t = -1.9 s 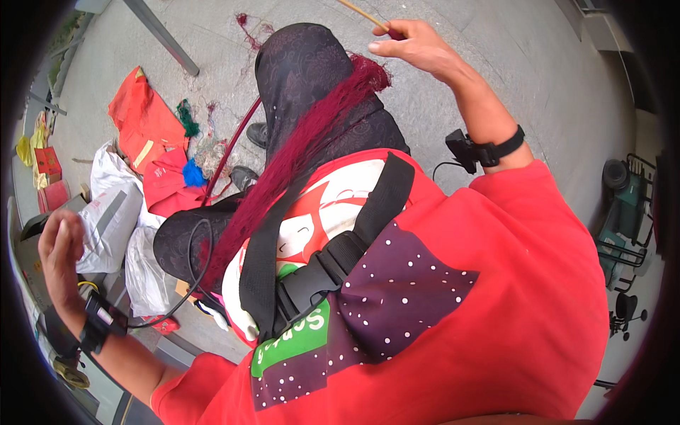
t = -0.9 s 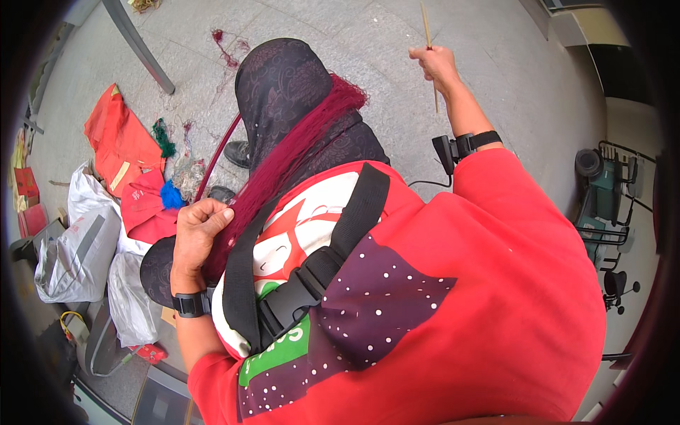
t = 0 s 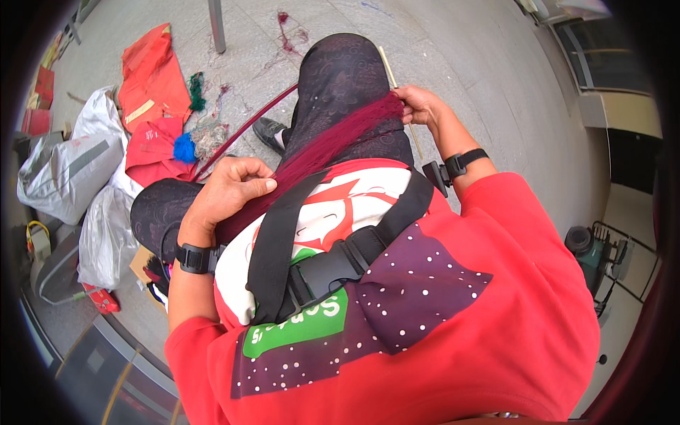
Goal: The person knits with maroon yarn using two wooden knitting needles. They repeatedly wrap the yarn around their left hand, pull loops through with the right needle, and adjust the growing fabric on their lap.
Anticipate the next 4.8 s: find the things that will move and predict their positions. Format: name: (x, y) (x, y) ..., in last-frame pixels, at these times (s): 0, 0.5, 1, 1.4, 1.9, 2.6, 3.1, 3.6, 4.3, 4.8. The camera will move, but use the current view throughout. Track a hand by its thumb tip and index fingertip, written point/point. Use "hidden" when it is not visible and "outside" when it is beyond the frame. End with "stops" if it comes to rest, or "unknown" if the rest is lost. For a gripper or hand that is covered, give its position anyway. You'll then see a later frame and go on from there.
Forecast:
wooden stick wound with maroon thread: (401, 101) (406, 103) (417, 93) (391, 39) (235, 155) (214, 153) (210, 135) (184, 133) (134, 247) (121, 225)
skein of maroon yarn: (313, 157) (304, 160) (301, 156) (286, 171) (256, 197) (250, 210) (263, 197) (254, 204) (259, 197) (271, 181)
left hand: (273, 187)/(270, 186) (241, 207)/(245, 198) (227, 194)/(226, 197) (217, 197)/(220, 195) (143, 259)/(146, 250) (145, 297)/(147, 294) (193, 233)/(191, 233) (186, 293)/(182, 290) (203, 314)/(202, 315) (215, 307)/(215, 310)
right hand: (385, 90)/(398, 96) (383, 100)/(385, 101) (400, 92)/(403, 97) (392, 52)/(396, 51) (252, 174)/(250, 167) (230, 175)/(231, 171) (219, 163)/(225, 152) (188, 171)/(194, 172) (87, 251)/(101, 248) (28, 209)/(39, 221)

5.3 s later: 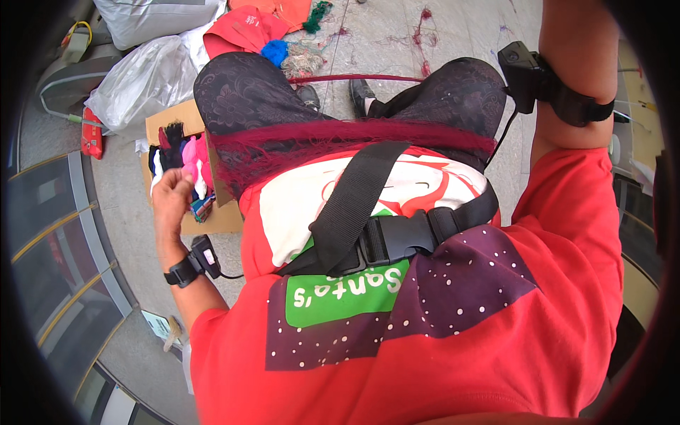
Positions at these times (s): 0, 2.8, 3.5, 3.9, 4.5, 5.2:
wooden stick wound with maroon thread: hidden (598, 149) (575, 153) (609, 209) hidden hidden

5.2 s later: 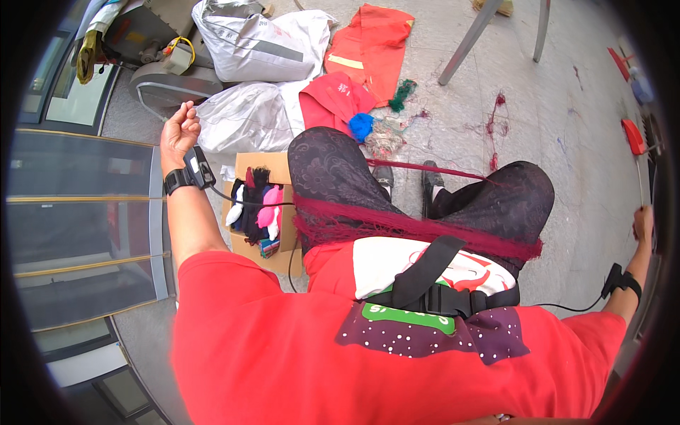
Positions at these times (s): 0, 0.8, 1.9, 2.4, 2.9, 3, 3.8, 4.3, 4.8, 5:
wooden stick wound with maroon thread: hidden (499, 155) (435, 184) (433, 172) (499, 136) (504, 135) (527, 136) (535, 141) (520, 143) (547, 138)
left hand: (183, 106)/(190, 107) (382, 73)/(397, 76) (424, 159)/(443, 147) (409, 126)/(412, 124) (379, 96)/(380, 88) (376, 88)/(373, 77) (406, 133)/(413, 135) (330, 116)/(337, 118) (303, 115)/(309, 114) (317, 116)/(322, 115)
right hand: (640, 209)/(638, 214) (495, 116)/(496, 106) (424, 175)/(429, 163) (431, 168)/(431, 160) (465, 149)/(457, 154) (469, 143)/(459, 147) (501, 120)/(489, 118) (508, 133)/(499, 135) (496, 144)/(489, 147) (521, 126)/(513, 124)

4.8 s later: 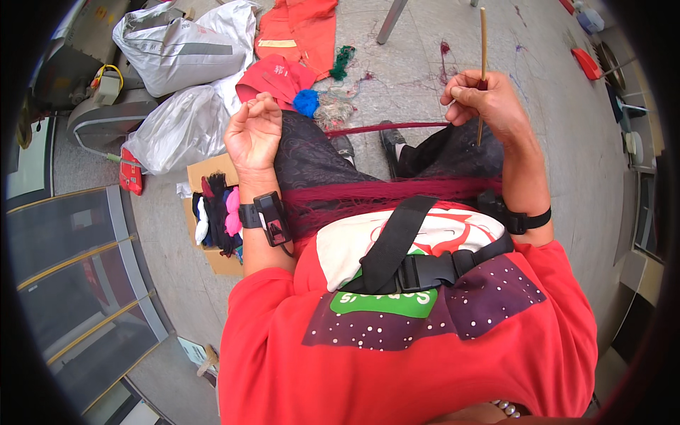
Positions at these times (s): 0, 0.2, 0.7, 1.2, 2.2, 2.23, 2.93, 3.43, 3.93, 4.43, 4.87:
wooden stick wound with maroon thread: (482, 81) (512, 71) (620, 261) (519, 38) (478, 51) (481, 51) (464, 52) (456, 50) (418, 57) (422, 66) (435, 64)
left hand: (240, 107)/(246, 105) (253, 104)/(259, 101) (317, 43)/(314, 23) (373, 35)/outside (393, 59)/(395, 54) (388, 58)/(389, 54) (372, 49)/(373, 50) (365, 47)/(364, 47) (362, 48)/(362, 46) (374, 73)/(377, 68) (358, 67)/(358, 69)
right hand: (457, 86)/(450, 91) (481, 63)/(471, 63) (501, 301)/(463, 288) (454, 42)/(453, 53) (427, 41)/(414, 45) (434, 34)/(418, 41) (418, 36)/(404, 42) (410, 41)/(390, 27) (376, 66)/(371, 57) (393, 69)/(395, 70) (406, 68)/(404, 69)

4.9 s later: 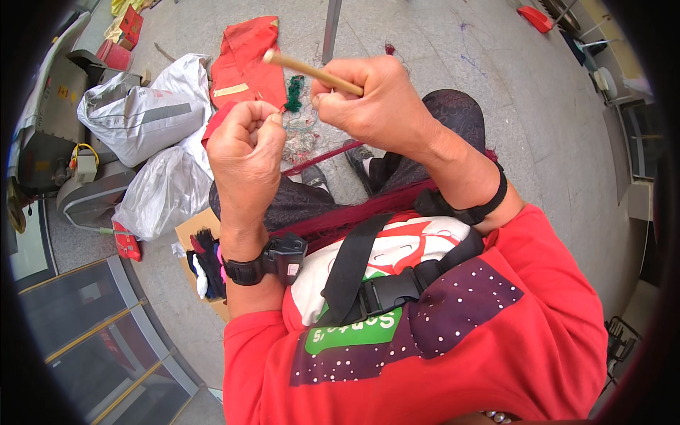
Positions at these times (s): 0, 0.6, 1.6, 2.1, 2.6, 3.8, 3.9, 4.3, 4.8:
wooden stick wound with maroon thread: (348, 87) (373, 76) (320, 125) (367, 63) (351, 81) (334, 101) (333, 103) (329, 110) (314, 117)
left hand: (277, 116)/(278, 117) (266, 116)/(272, 109) (270, 97)/(271, 93) (265, 109)/(265, 105) (280, 114)/(286, 107) (276, 114)/(280, 111) (277, 114)/(280, 111) (274, 114)/(276, 113) (253, 113)/(258, 108)
right hand: (320, 101)/(320, 102) (307, 98)/(304, 97) (298, 108)/(294, 104) (310, 87)/(311, 89) (300, 98)/(297, 99) (299, 116)/(296, 113) (298, 116)/(296, 113) (300, 118)/(293, 114) (298, 126)/(290, 113)

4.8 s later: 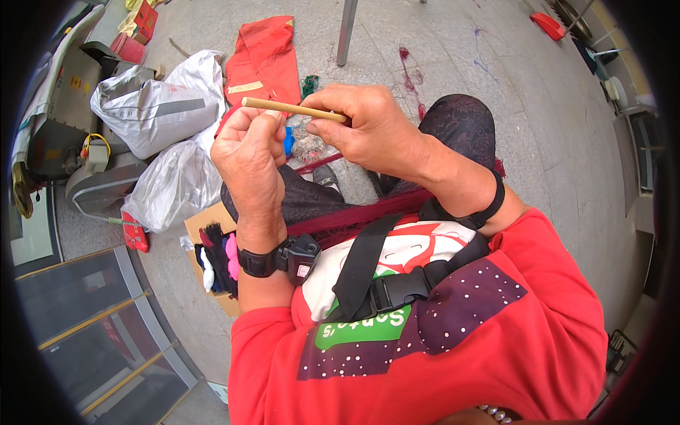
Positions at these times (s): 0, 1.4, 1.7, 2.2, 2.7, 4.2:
wooden stick wound with maroon thread: (329, 116) (347, 93) (344, 96) (344, 94) (345, 98) (351, 97)
left hand: (270, 110)/(274, 105) (295, 117)/(299, 114) (298, 118)/(306, 113) (303, 125)/(306, 118) (310, 126)/(310, 120) (301, 130)/(304, 127)
right hand: (314, 125)/(307, 111) (315, 108)/(312, 103) (311, 112)/(307, 107) (315, 115)/(314, 112) (322, 117)/(320, 113) (315, 122)/(303, 114)

